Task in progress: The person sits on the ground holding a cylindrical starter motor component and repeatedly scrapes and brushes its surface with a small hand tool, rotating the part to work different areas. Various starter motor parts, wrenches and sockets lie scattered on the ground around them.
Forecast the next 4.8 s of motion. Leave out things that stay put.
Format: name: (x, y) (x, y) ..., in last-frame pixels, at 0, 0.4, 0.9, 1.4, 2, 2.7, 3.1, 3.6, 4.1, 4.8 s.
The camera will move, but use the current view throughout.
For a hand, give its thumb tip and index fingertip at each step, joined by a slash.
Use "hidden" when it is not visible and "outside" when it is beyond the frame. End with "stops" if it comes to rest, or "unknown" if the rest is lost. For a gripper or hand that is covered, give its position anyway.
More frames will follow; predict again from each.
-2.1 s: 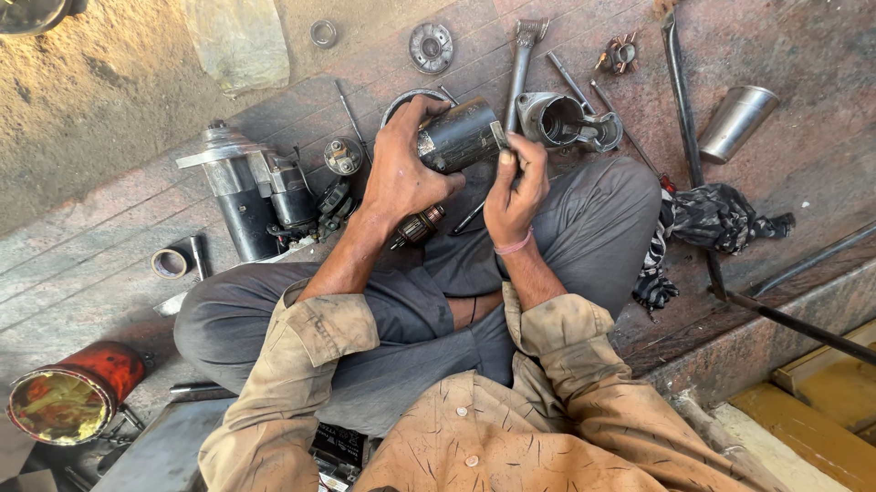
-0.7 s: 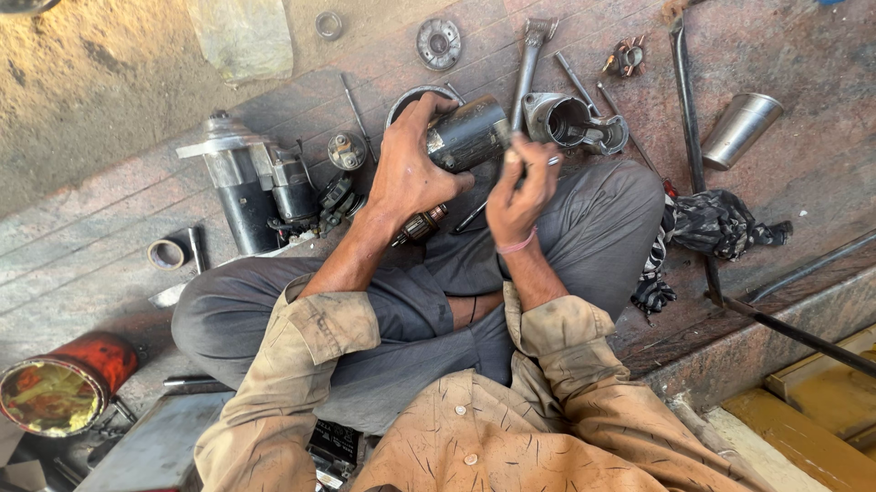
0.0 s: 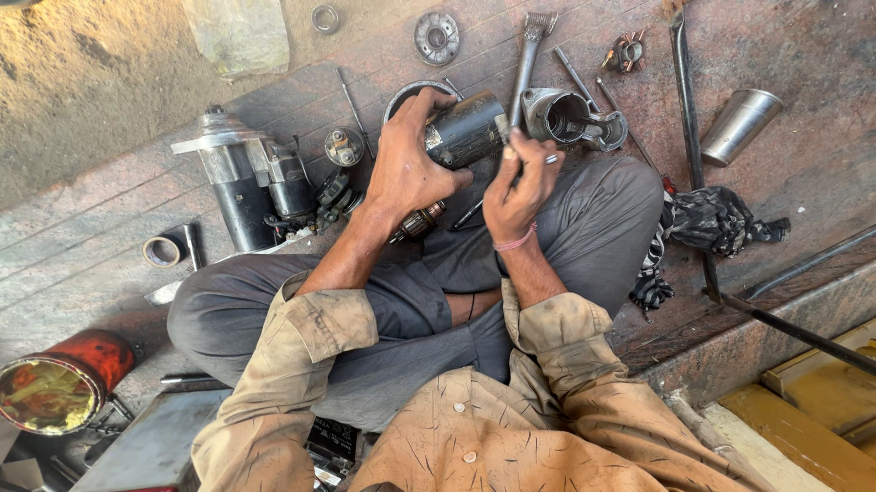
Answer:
small flat metal scraper: (506, 135) (503, 137) (512, 132) (513, 131) (500, 141) (513, 128) (497, 140) (483, 155) (502, 141) (481, 157)
left hand: (467, 172)/(449, 103) (466, 174)/(447, 104) (465, 172)/(447, 104) (466, 171)/(446, 103) (467, 172)/(446, 105) (466, 172)/(445, 105) (469, 170)/(448, 105) (470, 172)/(439, 81) (474, 176)/(447, 109) (486, 192)/(447, 119)
right hand: (514, 145)/(514, 133) (507, 146)/(506, 134) (512, 147)/(513, 133) (511, 147)/(513, 133) (509, 149)/(512, 137) (514, 145)/(517, 133) (499, 153)/(502, 141) (489, 160)/(488, 143) (500, 152)/(506, 137) (496, 163)/(496, 142)

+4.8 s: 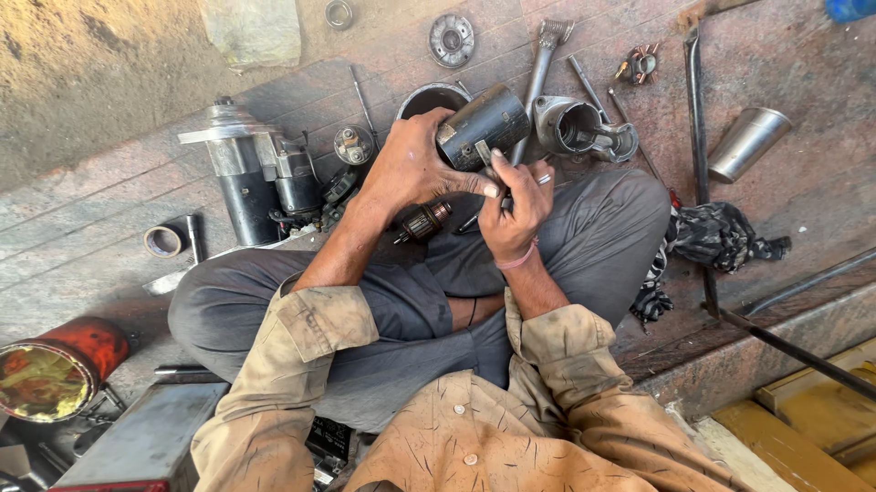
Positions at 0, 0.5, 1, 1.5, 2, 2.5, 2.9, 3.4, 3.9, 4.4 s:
small flat metal scraper: (489, 161) (512, 142) (501, 156) (528, 139) (488, 165) (529, 137) (534, 136) (508, 149) (507, 148) (535, 138)
left hand: (492, 197)/(456, 121) (492, 196)/(456, 119) (488, 198)/(461, 110) (486, 206)/(466, 104) (467, 182)/(469, 99) (468, 185)/(468, 99) (465, 183)/(468, 98) stops
right hand: (503, 168)/(504, 147) (509, 159)/(515, 138) (503, 164)/(506, 145) (528, 152)/(532, 140) (504, 167)/(507, 151) (519, 158)/(524, 141) (526, 157)/(532, 141) (511, 162)/(518, 146) (510, 162)/(516, 148) (526, 152)/(534, 139)

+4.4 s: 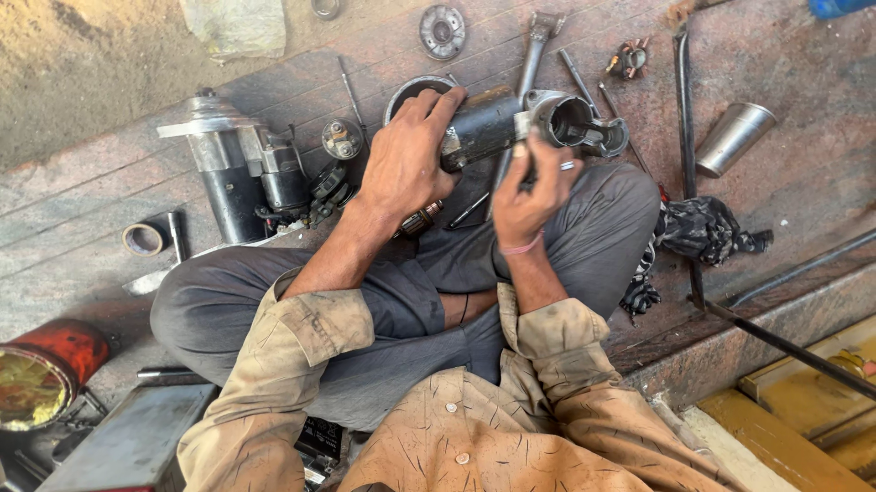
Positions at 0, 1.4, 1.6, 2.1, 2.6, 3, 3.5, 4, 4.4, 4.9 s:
small flat metal scraper: (526, 133) (529, 127) (475, 153) (487, 149) (493, 146) (506, 137) (522, 132) (501, 139) (498, 138) (514, 132)
right hand: (517, 146)/(525, 133) (526, 142)/(531, 127) (486, 163)/(488, 148) (496, 160)/(498, 144) (499, 157)/(504, 139) (509, 151)/(512, 137) (516, 145)/(523, 132) (505, 147)/(512, 130) (502, 146)/(511, 129) (522, 138)/(526, 121)

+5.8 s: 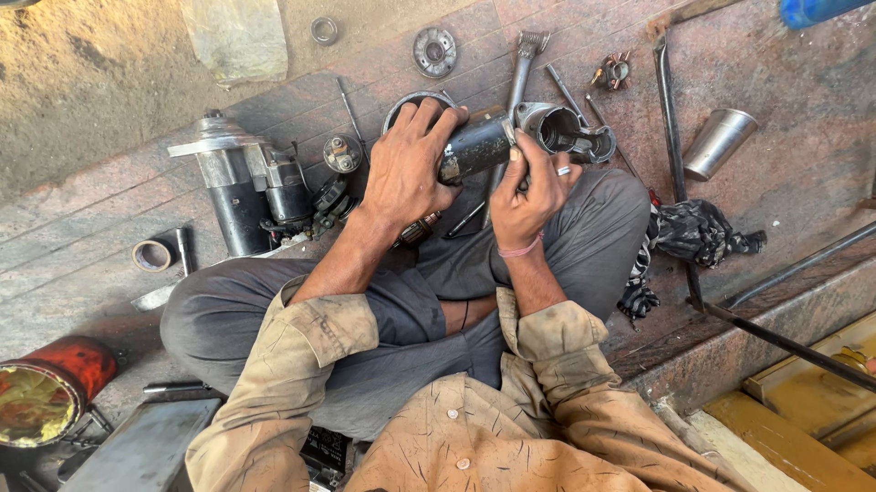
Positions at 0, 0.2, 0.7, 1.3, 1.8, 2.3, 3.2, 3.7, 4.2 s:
small flat metal scraper: (512, 139) (478, 158) (514, 139) (505, 141) (499, 143) (514, 136) (515, 140) (498, 152) (480, 158)
right hand: (510, 153)/(513, 134) (490, 163)/(493, 145) (509, 159)/(510, 146) (504, 153)/(507, 139) (506, 151)/(511, 135) (510, 149)/(516, 135) (516, 154)/(519, 139) (498, 165)/(503, 149) (485, 168)/(489, 153)

